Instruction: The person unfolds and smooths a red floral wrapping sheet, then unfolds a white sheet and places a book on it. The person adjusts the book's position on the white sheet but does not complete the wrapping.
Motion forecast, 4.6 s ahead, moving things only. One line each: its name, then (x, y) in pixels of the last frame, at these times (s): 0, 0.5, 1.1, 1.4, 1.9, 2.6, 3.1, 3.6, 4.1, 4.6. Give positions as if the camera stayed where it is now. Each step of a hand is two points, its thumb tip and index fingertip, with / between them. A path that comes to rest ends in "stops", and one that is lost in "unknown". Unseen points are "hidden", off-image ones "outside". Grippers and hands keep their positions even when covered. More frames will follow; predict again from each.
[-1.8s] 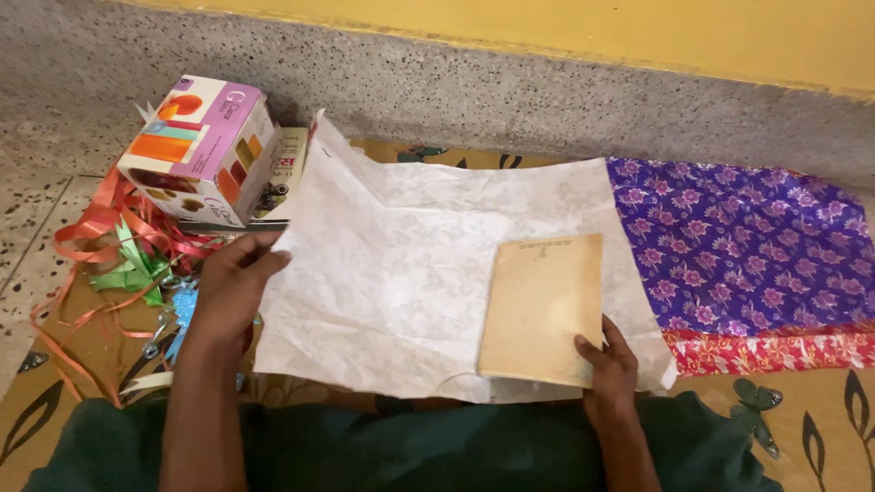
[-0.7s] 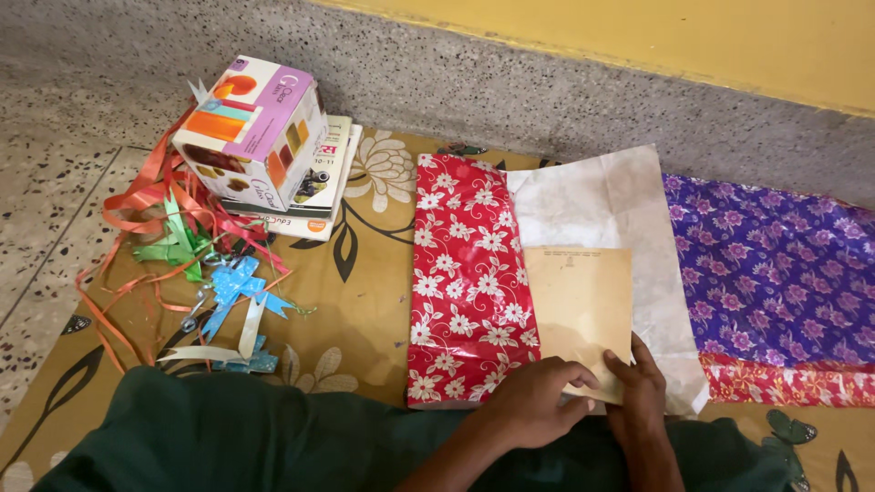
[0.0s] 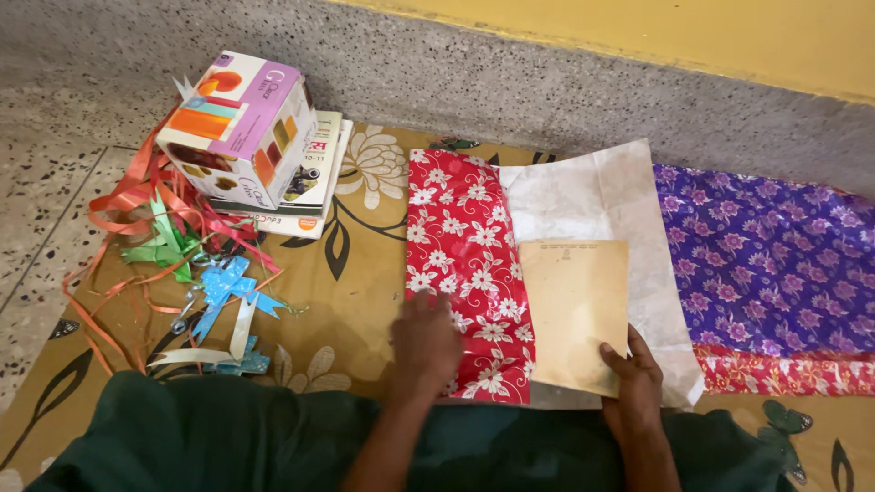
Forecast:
red floral wrapping sheet with white back: (520, 277) (518, 277) (521, 277) (525, 279) (506, 279) (476, 273) stops
cream Beehive textbook: (576, 314) (595, 313) (581, 311) (578, 311) (578, 310) (578, 311) (544, 286) (511, 303) (499, 311) (491, 273)
left hand: (453, 330)/(445, 298) (412, 320)/(405, 281) (508, 393)/(515, 321) (491, 338)/(498, 306) (354, 281)/(308, 261) (431, 319)/(421, 278) (428, 346)/(411, 304) (463, 336)/(444, 313) (456, 331)/(441, 331) (444, 296)/(438, 284)
right hand: (603, 347)/(612, 318) (623, 346)/(634, 319) (607, 345)/(618, 319) (607, 344)/(619, 318) (610, 344)/(620, 319) (611, 344)/(621, 319) (584, 322)/(586, 293) (547, 341)/(554, 320) (539, 353)/(546, 322) (528, 314)/(537, 287)

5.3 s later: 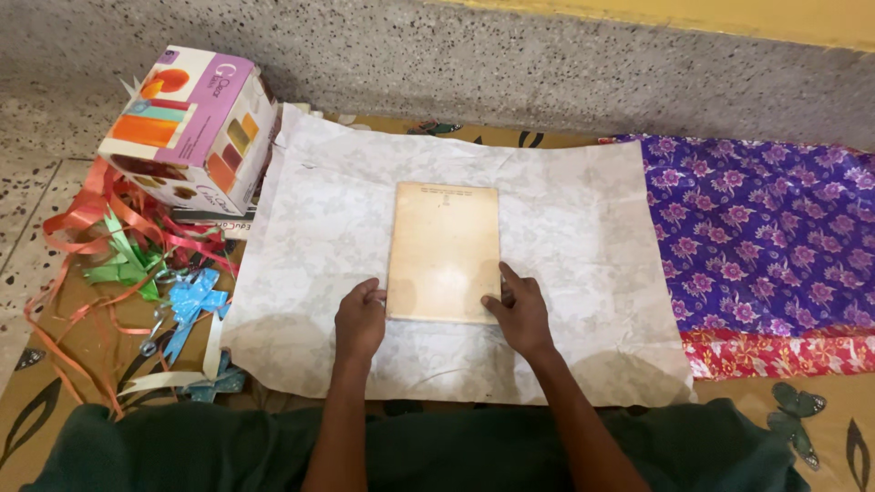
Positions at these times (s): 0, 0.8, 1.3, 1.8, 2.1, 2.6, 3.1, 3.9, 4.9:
cream Beehive textbook: (444, 251) (445, 261) (446, 262) (442, 274) (441, 266) (458, 243) (468, 251) (453, 261) (446, 258)
left hand: (372, 300)/(375, 283) (380, 301)/(386, 296) (382, 305)/(387, 295) (414, 305)/(408, 307) (410, 282)/(402, 286) (394, 275)/(376, 253) (419, 281)/(420, 267) (398, 301)/(386, 281) (393, 295)/(380, 278)
right hand: (484, 301)/(501, 263) (488, 313)/(501, 274) (488, 314)/(502, 278) (477, 321)/(497, 285) (495, 345)/(488, 289) (533, 230)/(531, 217) (507, 280)/(510, 282) (498, 309)/(506, 277) (484, 323)/(498, 276)

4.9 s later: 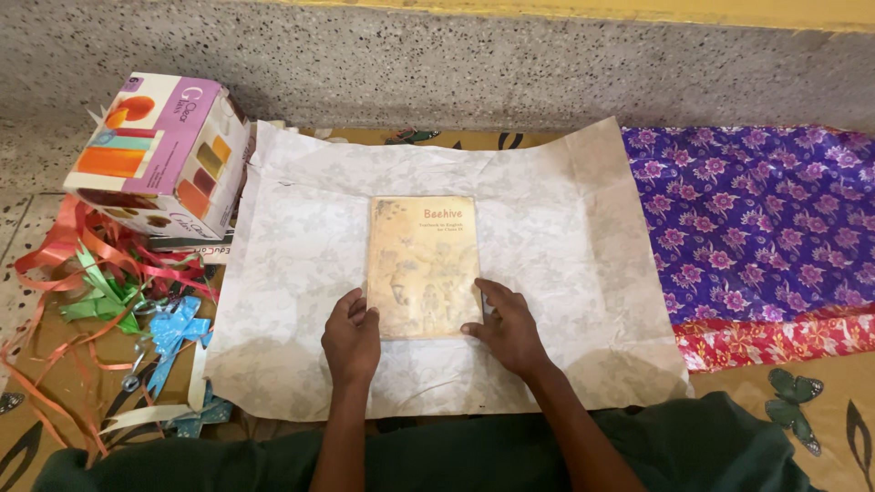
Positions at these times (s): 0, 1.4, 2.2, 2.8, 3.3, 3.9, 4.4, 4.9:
red floral wrapping sheet with white back: (437, 273) (437, 273) (437, 273) (439, 274) (458, 261) stops
cream Beehive textbook: (424, 267) (422, 262) (419, 267) (422, 261) (443, 249) (452, 245) (444, 254) (437, 257)
left hand: (372, 309)/(358, 292) (368, 354)/(364, 305) (395, 339)/(367, 303) (395, 343)/(373, 303) (412, 332)/(400, 292) (425, 319)/(401, 290) (404, 326)/(387, 292) (393, 325)/(378, 294)
right hand: (466, 331)/(479, 282) (479, 360)/(480, 319) (572, 306)/(590, 268) (643, 273)/(655, 269) (660, 262)/(670, 260) (517, 286)/(530, 261) (493, 313)/(505, 293) (487, 323)/(497, 295)

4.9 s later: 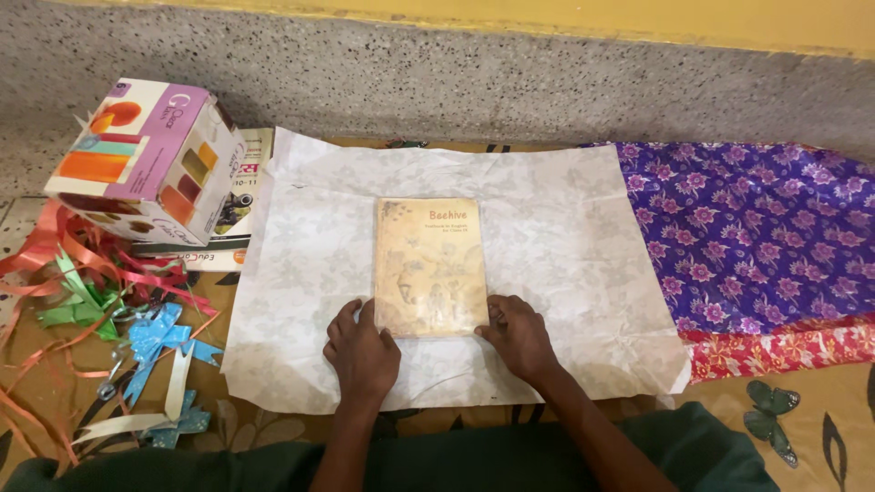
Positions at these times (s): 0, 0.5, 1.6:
left hand: (385, 334)/(370, 303) (386, 340)/(376, 310) (363, 338)/(356, 310)
right hand: (478, 331)/(488, 303) (483, 337)/(492, 304) (473, 348)/(481, 313)

